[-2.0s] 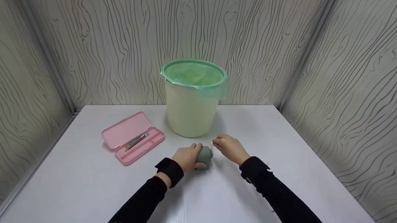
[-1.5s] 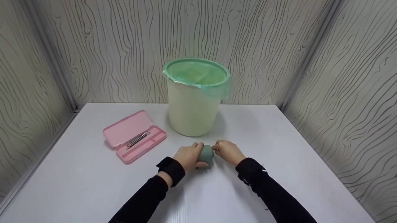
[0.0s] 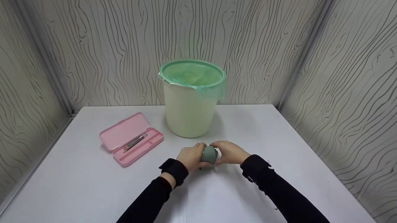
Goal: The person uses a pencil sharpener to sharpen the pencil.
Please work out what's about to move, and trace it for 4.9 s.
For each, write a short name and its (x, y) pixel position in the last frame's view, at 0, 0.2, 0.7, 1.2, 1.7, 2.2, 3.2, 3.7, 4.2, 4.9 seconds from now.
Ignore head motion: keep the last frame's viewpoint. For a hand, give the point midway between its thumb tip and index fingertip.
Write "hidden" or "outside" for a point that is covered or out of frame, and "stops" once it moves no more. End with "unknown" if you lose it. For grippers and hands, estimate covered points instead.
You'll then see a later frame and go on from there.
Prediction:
left hand: (213, 161) (215, 161) (215, 163) (197, 162) (191, 162) (191, 162) (189, 162) stops

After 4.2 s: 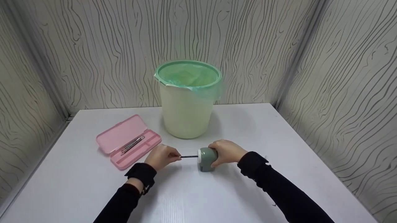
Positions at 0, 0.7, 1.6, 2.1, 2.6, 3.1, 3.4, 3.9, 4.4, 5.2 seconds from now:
dark pencil: (188, 157) (187, 156) (186, 157) (178, 155) (181, 149) (184, 141) (188, 139) (192, 135) (195, 137) (185, 142)
left hand: (186, 163) (184, 164) (182, 165) (171, 164) (174, 161) (181, 157) (186, 156) (191, 153) (194, 156) (186, 151)
right hand: (215, 165) (215, 166) (215, 165) (215, 165) (215, 164) (214, 161) (210, 152) (200, 142) (197, 146) (191, 151)

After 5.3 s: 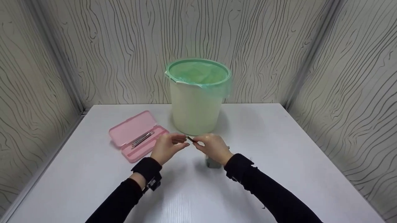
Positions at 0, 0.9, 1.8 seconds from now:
dark pencil: (192, 140) (188, 143) (179, 143)
left hand: (193, 147) (191, 149) (178, 151)

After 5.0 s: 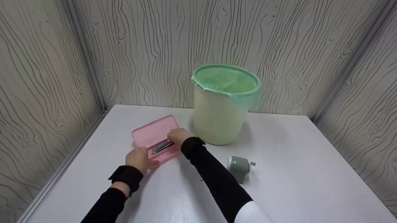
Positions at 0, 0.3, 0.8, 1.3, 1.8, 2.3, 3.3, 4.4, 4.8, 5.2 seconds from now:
green hand-crank pencil sharpener: (239, 168) (239, 168) (239, 168) (239, 168) (241, 174) (241, 173) (236, 169) (229, 176) stops
left hand: (158, 166) (159, 166) (159, 167) (188, 166) (216, 173) (221, 176) (234, 175) (226, 179) (226, 181) (221, 172)
right hand: (179, 145) (183, 145) (195, 152) (221, 156) (241, 171) (241, 174) (239, 171) (233, 173) (233, 176) (237, 177)

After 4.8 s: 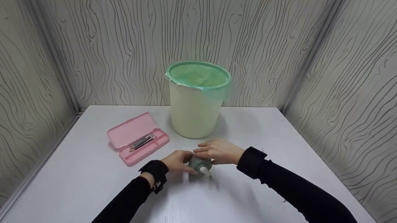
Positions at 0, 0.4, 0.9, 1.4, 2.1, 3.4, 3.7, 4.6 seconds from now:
left hand: (203, 170) (198, 162) (204, 169) (202, 170) stops
right hand: (209, 165) (213, 166) (207, 167) (204, 167) (206, 173) (206, 175) (206, 175) (209, 174)

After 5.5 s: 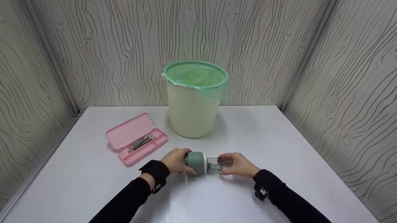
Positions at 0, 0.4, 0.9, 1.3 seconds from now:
clear shavings drawer: (215, 165) (223, 143) (233, 97) (225, 77)
right hand: (223, 171) (232, 149) (242, 104) (235, 84)

